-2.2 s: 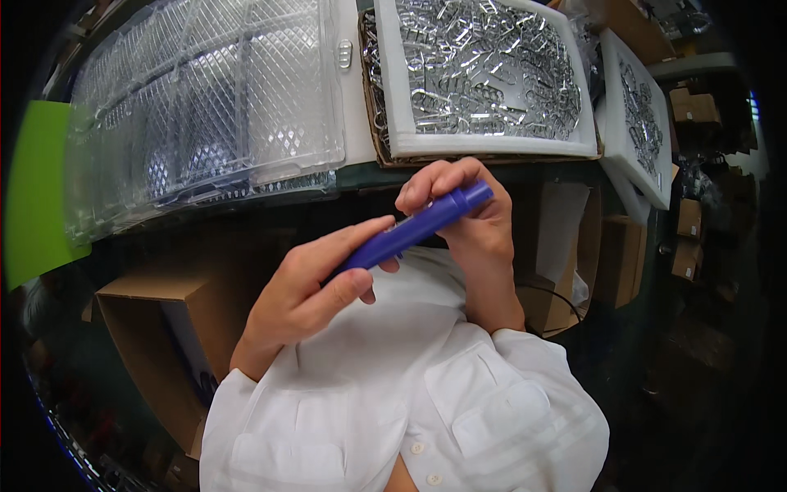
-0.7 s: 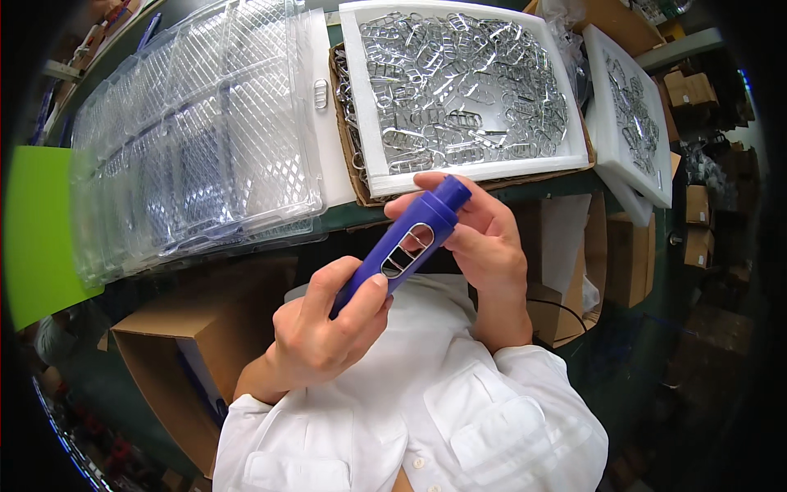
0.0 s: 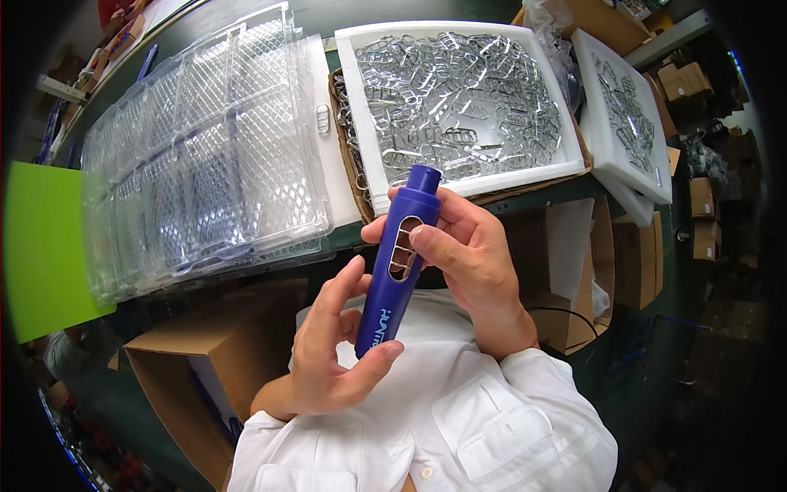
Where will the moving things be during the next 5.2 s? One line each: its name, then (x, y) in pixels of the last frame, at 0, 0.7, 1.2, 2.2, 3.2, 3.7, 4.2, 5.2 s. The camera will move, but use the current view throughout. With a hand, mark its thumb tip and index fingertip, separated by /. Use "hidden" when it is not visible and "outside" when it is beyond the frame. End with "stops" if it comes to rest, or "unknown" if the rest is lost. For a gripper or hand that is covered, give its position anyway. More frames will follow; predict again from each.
blue plastic handle shell: (398, 262) (407, 264) (410, 262) (417, 298) (408, 250) (409, 259) (383, 269) (310, 186)
left hand: (394, 343)/(354, 258) (402, 292)/(406, 274) (403, 283)/(405, 267) (407, 322)/(406, 275) (403, 278)/(405, 258) (402, 289)/(413, 271) (375, 298)/(383, 259) (276, 256)/(249, 201)
right hand: (413, 229)/(391, 196) (407, 280)/(401, 223) (408, 273)/(413, 228) (410, 325)/(413, 266) (419, 247)/(395, 212) (416, 258)/(393, 215) (391, 272)/(369, 223) (423, 232)/(417, 160)

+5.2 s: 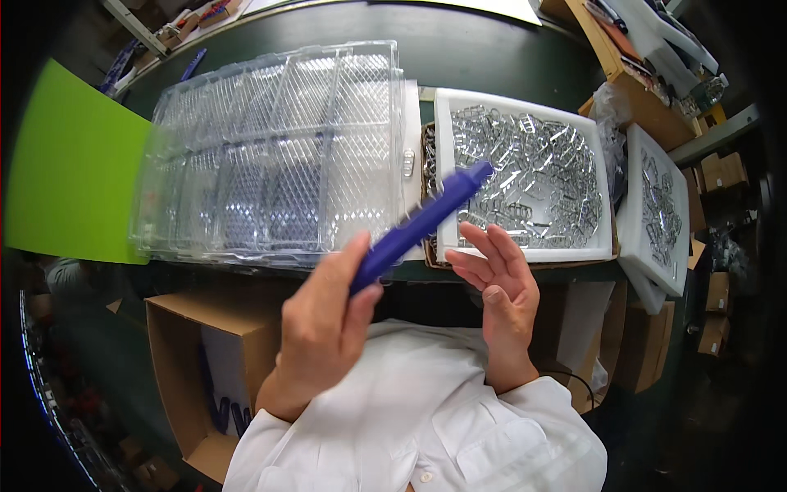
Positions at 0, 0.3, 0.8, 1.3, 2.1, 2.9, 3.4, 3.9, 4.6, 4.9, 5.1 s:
blue plastic handle shell: (416, 229) outside (263, 20) (263, 20) (263, 20) (263, 20) (263, 20) hidden hidden hidden hidden
blue plastic handle shell: hidden hidden hidden hidden (230, 343) (239, 342) (221, 372) (444, 302) (441, 312) stops
chrome oval button frame: hidden hidden hidden (554, 184) (573, 180) (570, 209) (516, 249) (492, 317) (440, 312) stops
left hand: (370, 275)/(363, 226) outside (127, 230)/(139, 224) (284, 388)/(284, 382) (229, 347)/(229, 346) (236, 348)/(233, 330) (197, 383)/(224, 348) (449, 339)/(441, 301) (440, 345)/(441, 310) (440, 345)/(442, 311) (438, 336)/(438, 304)
right hand: (484, 285)/(488, 226) (519, 280)/(526, 241) (553, 212)/(555, 199) (565, 186)/(568, 177) (586, 185)/(584, 170) (586, 217)/(586, 206) (530, 245)/(536, 234) (507, 307)/(518, 294) (455, 300)/(459, 295) (452, 299)/(460, 297) (448, 297)/(457, 291)

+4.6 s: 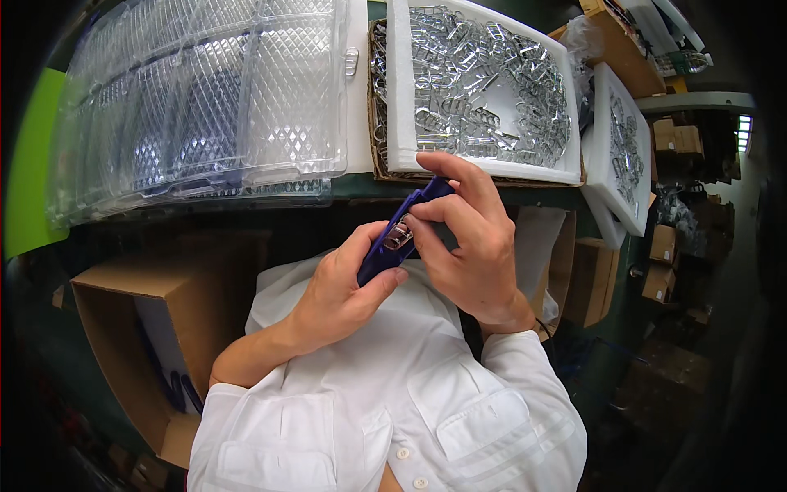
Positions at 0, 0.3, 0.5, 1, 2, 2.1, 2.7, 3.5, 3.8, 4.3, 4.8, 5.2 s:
blue plastic handle shell: (396, 236) (395, 239) (389, 236) (379, 219) (387, 252) (387, 251) (396, 246) (390, 231) outside outside stops
chrome oval button frame: (398, 235) (394, 237) (391, 233) (386, 225) (418, 246) (419, 246) (429, 246) (447, 221) outside hidden hidden hidden
left hand: (399, 277)/(396, 233) (400, 278)/(398, 235) (396, 266)/(391, 226) (380, 232)/(392, 220) (366, 261)/(402, 259) (365, 262)/(402, 259) (382, 294)/(383, 239) (401, 278)/(433, 239) outside outside (145, 335)/(144, 328) (206, 346)/(191, 337)
right hand: (416, 219)/(422, 211) (412, 218)/(423, 214) (406, 216)/(418, 206) (403, 210)/(408, 182) (432, 224)/(439, 194) (432, 225)/(439, 193) (483, 238)/(470, 174) (492, 208)/(477, 161) (516, 189)/(510, 153) (539, 160)/(548, 140) (519, 105)/(516, 96) (541, 95)/(539, 83)

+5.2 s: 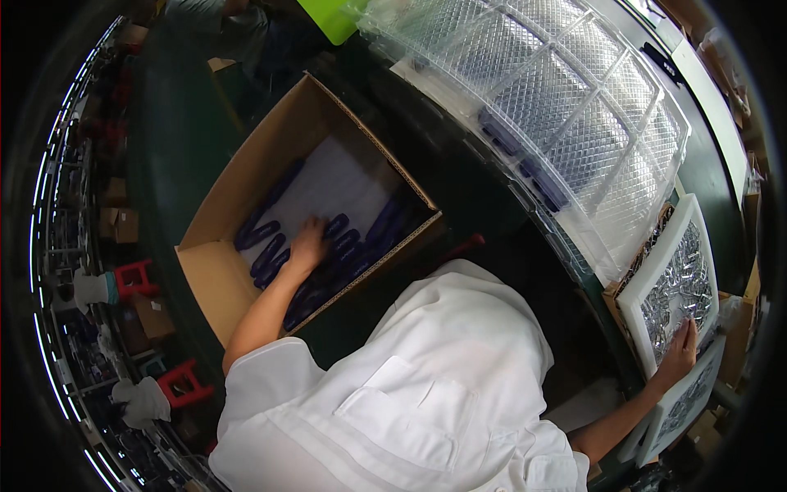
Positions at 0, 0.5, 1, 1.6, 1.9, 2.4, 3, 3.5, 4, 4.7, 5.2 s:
blue plastic handle shell: hidden (341, 181) (299, 176) (552, 299) (570, 334) (567, 327) (563, 318) (556, 329) (581, 287) (652, 166) (651, 58)
chrome oval button frame: hidden (675, 326) (670, 315) (657, 357) (632, 362) (611, 344) (615, 346) (619, 348) (657, 328) (723, 229) (729, 157)
left hand: (329, 239)/(327, 220) (325, 194)/(329, 180) (318, 180)/(311, 175) (579, 310)/(585, 296) (586, 348)/(600, 337) (564, 343)/(590, 329) (586, 327)/(576, 336) (598, 338)/(594, 334) (599, 329)/(647, 302) (696, 226)/(712, 214) (670, 79)/(686, 88)
right hand: (687, 327)/(691, 318) (682, 327)/(686, 320) (675, 324)/(679, 316) (658, 351)/(662, 347) (624, 354)/(631, 356) (606, 339)/(613, 347) (596, 331)/(611, 319) (618, 337)/(631, 325) (639, 369)/(659, 362) (648, 369)/(663, 364) (662, 365)/(674, 360)

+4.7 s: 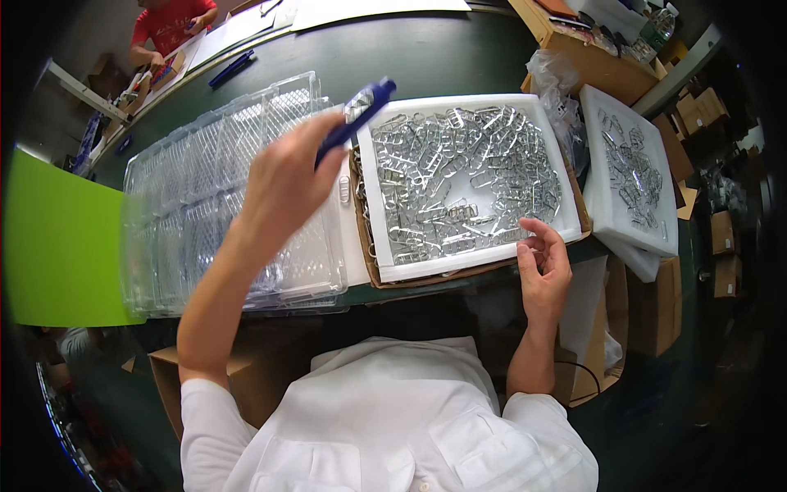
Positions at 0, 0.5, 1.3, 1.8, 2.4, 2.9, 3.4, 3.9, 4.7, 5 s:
blue plastic handle shell: (352, 123) (279, 57) stops
blue plastic handle shell: hidden hidden (221, 415) (221, 399) (233, 388) (263, 392) (371, 339) (363, 328) (376, 322) (397, 345)
chrome oval button frame: (359, 103) (315, 49) hidden hidden hidden hidden hidden hidden hidden hidden
chrome oval button frame: hidden hidden hidden hidden (526, 196) (395, 323) (360, 343) (359, 332) (372, 330) (389, 338)
left hand: (343, 151)/(340, 117) (195, 141)/(209, 118) (227, 417)/(216, 411) (225, 405)/(220, 400) (241, 391)/(234, 396) (233, 401)/(259, 374) (361, 364)/(371, 326) (358, 351)/(363, 321) (370, 334)/(377, 325) (370, 370)/(366, 333)
right hand: (522, 248)/(531, 223) (530, 225)/(532, 208) (522, 147)/(518, 135) (524, 194)/(516, 177) (527, 200)/(525, 185) (406, 314)/(407, 298) (373, 331)/(375, 325) (368, 314)/(366, 304) (377, 319)/(371, 304) (403, 336)/(403, 316)

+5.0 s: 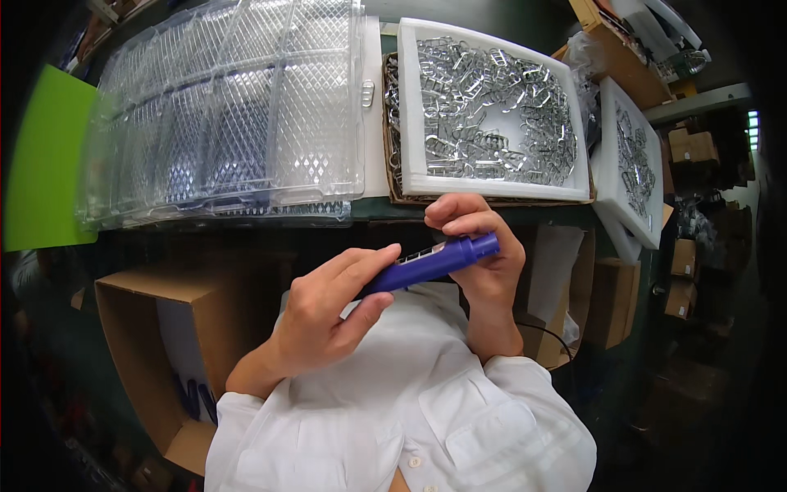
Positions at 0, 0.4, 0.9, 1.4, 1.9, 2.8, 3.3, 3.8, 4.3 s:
blue plastic handle shell: (424, 266) (436, 268) (422, 42) outside hidden hidden hidden hidden hidden
blue plastic handle shell: hidden hidden hidden hidden hidden (201, 341) (178, 335) (177, 345) (243, 306)
chrome oval button frame: (421, 255) (447, 265) (442, 30) hidden hidden hidden hidden hidden hidden
chrome oval button frame: hidden hidden hidden hidden hidden (511, 135) (489, 135) (513, 136) (491, 204)
left hand: (387, 295)/(394, 244) (401, 300)/(405, 253) (391, 64)/(407, 15) outside (177, 344)/(173, 339) (202, 348)/(195, 335) (184, 334)/(180, 343) (173, 341)/(175, 341) (252, 336)/(247, 284)
right hand: (433, 254)/(446, 227) (453, 255)/(465, 221) (511, 213)/(522, 201) (535, 171)/(541, 156) (536, 129)/(535, 123) (520, 132)/(515, 121) (504, 141)/(504, 127) (514, 136)/(510, 123) (508, 188)/(504, 164)

